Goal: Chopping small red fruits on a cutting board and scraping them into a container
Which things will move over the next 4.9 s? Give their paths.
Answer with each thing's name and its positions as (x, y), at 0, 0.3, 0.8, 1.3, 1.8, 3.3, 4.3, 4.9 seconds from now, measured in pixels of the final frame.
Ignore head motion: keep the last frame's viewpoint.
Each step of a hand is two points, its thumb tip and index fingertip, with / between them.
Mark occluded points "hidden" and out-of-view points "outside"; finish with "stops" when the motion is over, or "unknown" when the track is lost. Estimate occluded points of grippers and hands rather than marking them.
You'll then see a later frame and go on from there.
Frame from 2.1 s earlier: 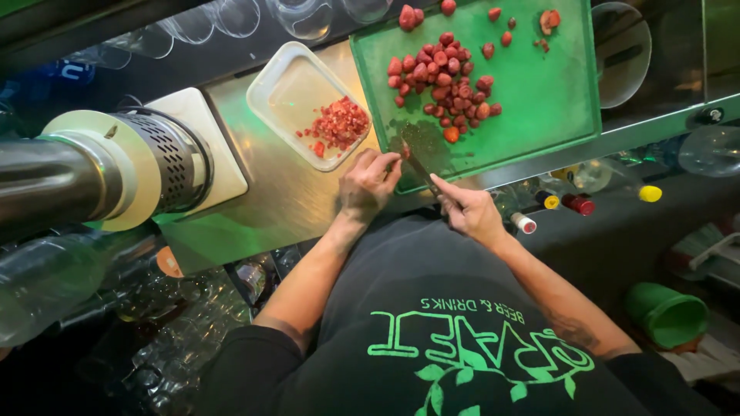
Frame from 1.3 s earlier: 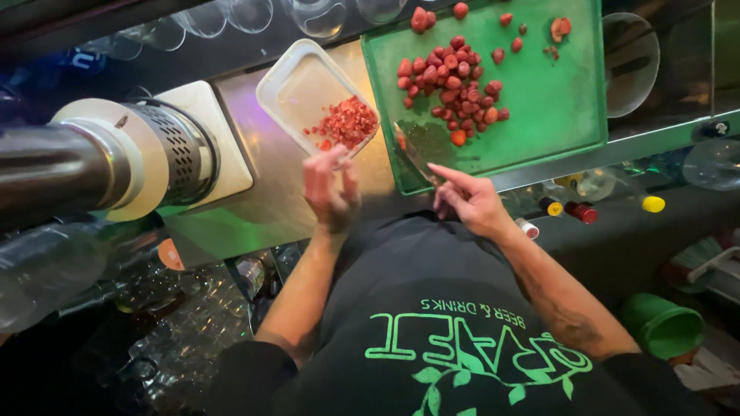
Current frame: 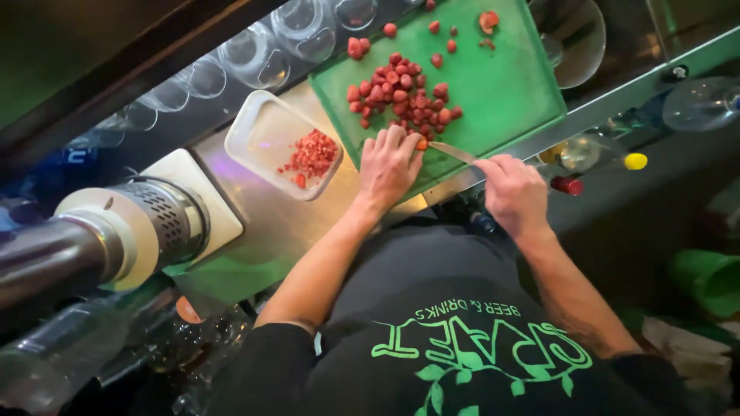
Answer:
small kitchen knife: (467, 157) (453, 164) (461, 173) (463, 168) (432, 172) (413, 169) (419, 171) (408, 169)
small strawberry piece: (421, 144) (417, 147) (403, 163) (405, 160) (390, 164) (385, 167) stops
left hand: (420, 154)/(417, 140) (416, 156)/(413, 147) (403, 175)/(405, 156) (407, 165)/(404, 153) (384, 177)/(376, 164) (386, 172)/(383, 167) stops
right hand: (490, 172)/(477, 163) (474, 174)/(461, 167) (482, 182)/(474, 176) (478, 181)/(473, 170) (464, 189)/(442, 173) (436, 178)/(416, 168) (452, 184)/(428, 172) (438, 182)/(412, 172)

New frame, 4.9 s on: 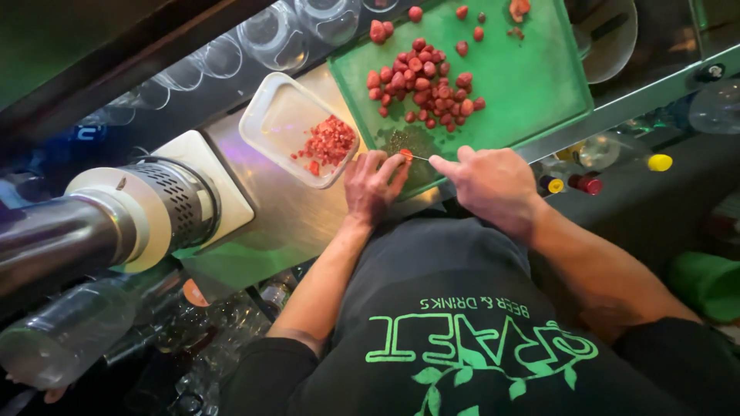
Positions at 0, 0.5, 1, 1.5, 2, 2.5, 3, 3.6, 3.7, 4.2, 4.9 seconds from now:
small kitchen knife: (431, 161) (427, 163) (434, 170) (442, 169) (463, 171) (462, 166) (434, 172) (440, 163) (432, 166) (422, 157) (420, 154)
left hand: (405, 162)/(403, 159) (405, 163)/(402, 161) (402, 162)/(400, 163) (401, 163)/(399, 162) (406, 165)/(406, 165) (410, 159)/(409, 144) (413, 159)/(401, 146) stops
right hand: (463, 175)/(435, 164) (455, 176)/(429, 163) (464, 179)/(438, 171) (477, 179)/(451, 169) (492, 185)/(475, 174) (490, 192)/(470, 171) (449, 201)/(435, 173) (457, 193)/(441, 167) (454, 196)/(437, 172) (444, 186)/(424, 161) (440, 184)/(420, 160)

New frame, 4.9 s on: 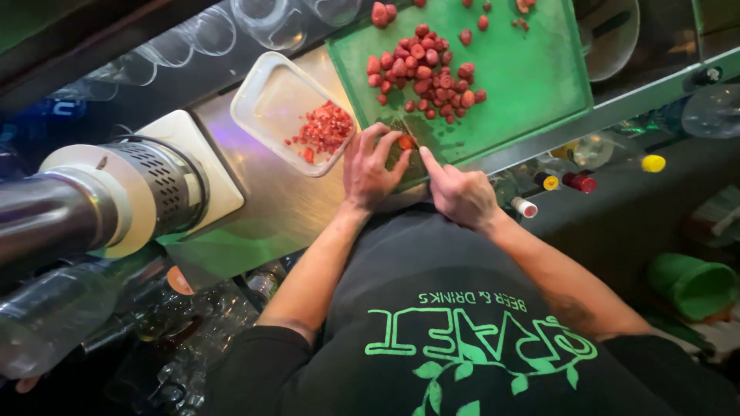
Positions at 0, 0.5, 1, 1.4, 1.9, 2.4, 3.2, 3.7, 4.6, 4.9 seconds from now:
small kitchen knife: (419, 146) (415, 148) (416, 152) (415, 149) (411, 148) (409, 150) (409, 151) (424, 165) (404, 153) (429, 145)
small strawberry piece: (406, 142) (406, 142) (406, 141) (406, 142) (406, 142) (406, 142) (406, 142) (414, 156) hidden hidden
left hand: (408, 150)/(400, 135) (407, 151)/(399, 139) (406, 150)/(397, 140) (406, 151)/(397, 140) (405, 151)/(397, 140) (404, 151)/(395, 143) (402, 151)/(394, 143) (402, 152)/(392, 144) (397, 176)/(386, 179) (406, 175)/(395, 180)
right hand: (437, 177)/(419, 151) (437, 179)/(417, 155) (437, 182)/(417, 158) (433, 180)/(414, 155) (430, 177)/(412, 154) (431, 181)/(412, 156) (430, 182)/(410, 157) (452, 190)/(431, 173) (421, 156)/(418, 154) (453, 156)/(439, 145)

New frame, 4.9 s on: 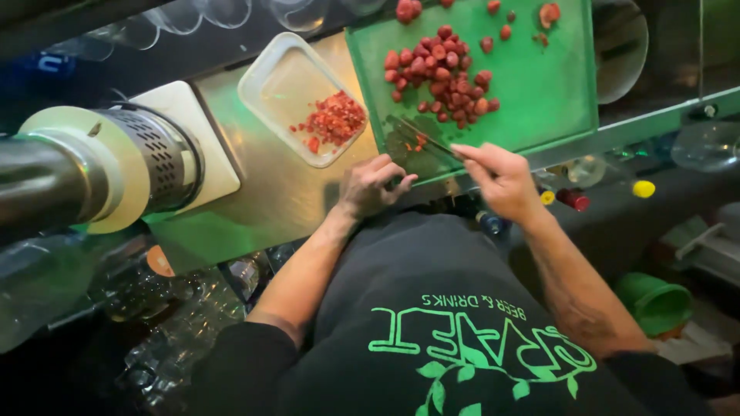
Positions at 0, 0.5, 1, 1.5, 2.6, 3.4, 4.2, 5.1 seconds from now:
small kitchen knife: (442, 148) (408, 129) (451, 158) (456, 137) (460, 155) (454, 132) (386, 134) (500, 180)
left hand: (414, 175)/(401, 179) (409, 175)/(399, 178) (401, 155)/(414, 125) (409, 153)/(425, 118) (393, 156)/(397, 127) (404, 143)/(414, 110) (392, 176)/(395, 170) (405, 52)/(417, 16)
right hand: (464, 161)/(451, 149) (434, 139)/(422, 129) (478, 163)/(465, 156) (480, 145)/(464, 138) (483, 165)/(478, 156) (472, 141)/(465, 134) (409, 141)/(400, 129) (514, 201)/(511, 188)

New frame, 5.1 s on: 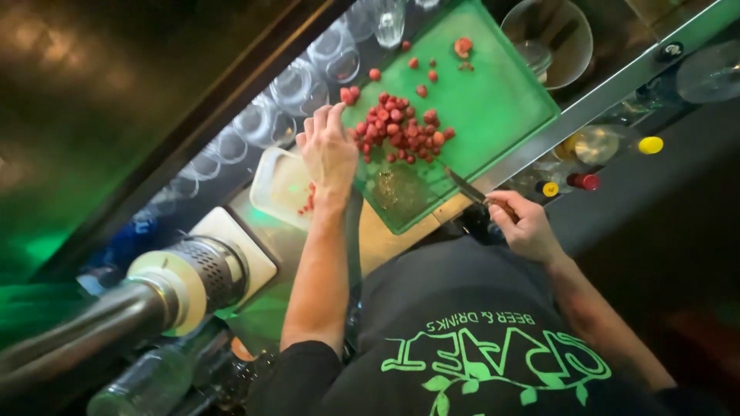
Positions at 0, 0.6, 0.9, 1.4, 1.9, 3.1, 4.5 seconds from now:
small kitchen knife: (474, 194) (498, 208) (518, 189) (510, 197) (464, 183) (423, 175) (402, 198)
whole red strawberry: (346, 96) (346, 129) (342, 106) (360, 142) (374, 171) (384, 160) (375, 182)
left hand: (346, 132)/(342, 106) (357, 139)/(353, 130) (357, 115)/(355, 103) (379, 129)/(369, 120) (387, 176)/(371, 154) (385, 168)/(382, 158) (378, 185)/(371, 181)
right hand: (494, 208)/(488, 198) (516, 220)/(506, 214) (535, 204)/(526, 195) (531, 211)/(522, 206) (482, 197)/(475, 189) (439, 194)/(431, 175) (425, 216)/(403, 199)

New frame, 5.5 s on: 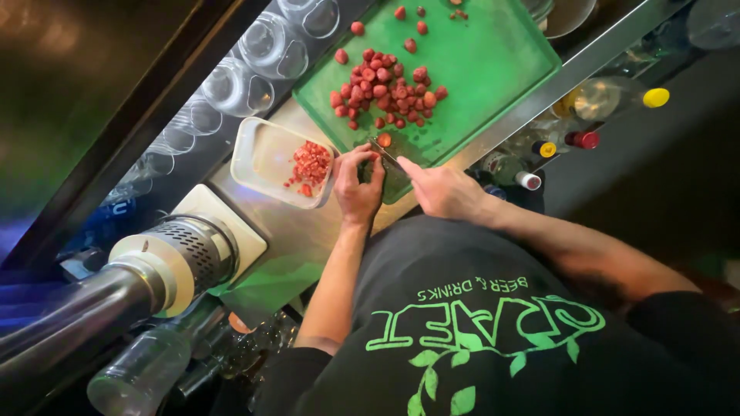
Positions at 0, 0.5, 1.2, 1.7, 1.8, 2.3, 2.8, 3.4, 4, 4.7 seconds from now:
small kitchen knife: (397, 163) (472, 152) (492, 129) (506, 88) (501, 90) (498, 55) (406, 164) (403, 168) (401, 166) (410, 170)
cut strawberry half: (385, 140) (449, 136) (457, 109) (448, 72) stops
right hand: (415, 184)/(395, 159) (491, 180)/(474, 151) (516, 146)/(505, 136) (534, 90)/(520, 89) (531, 90)/(516, 89) (505, 62)/(493, 49) (435, 181)/(413, 165) (433, 186)/(410, 167) (429, 185)/(406, 168) (441, 189)/(419, 172)

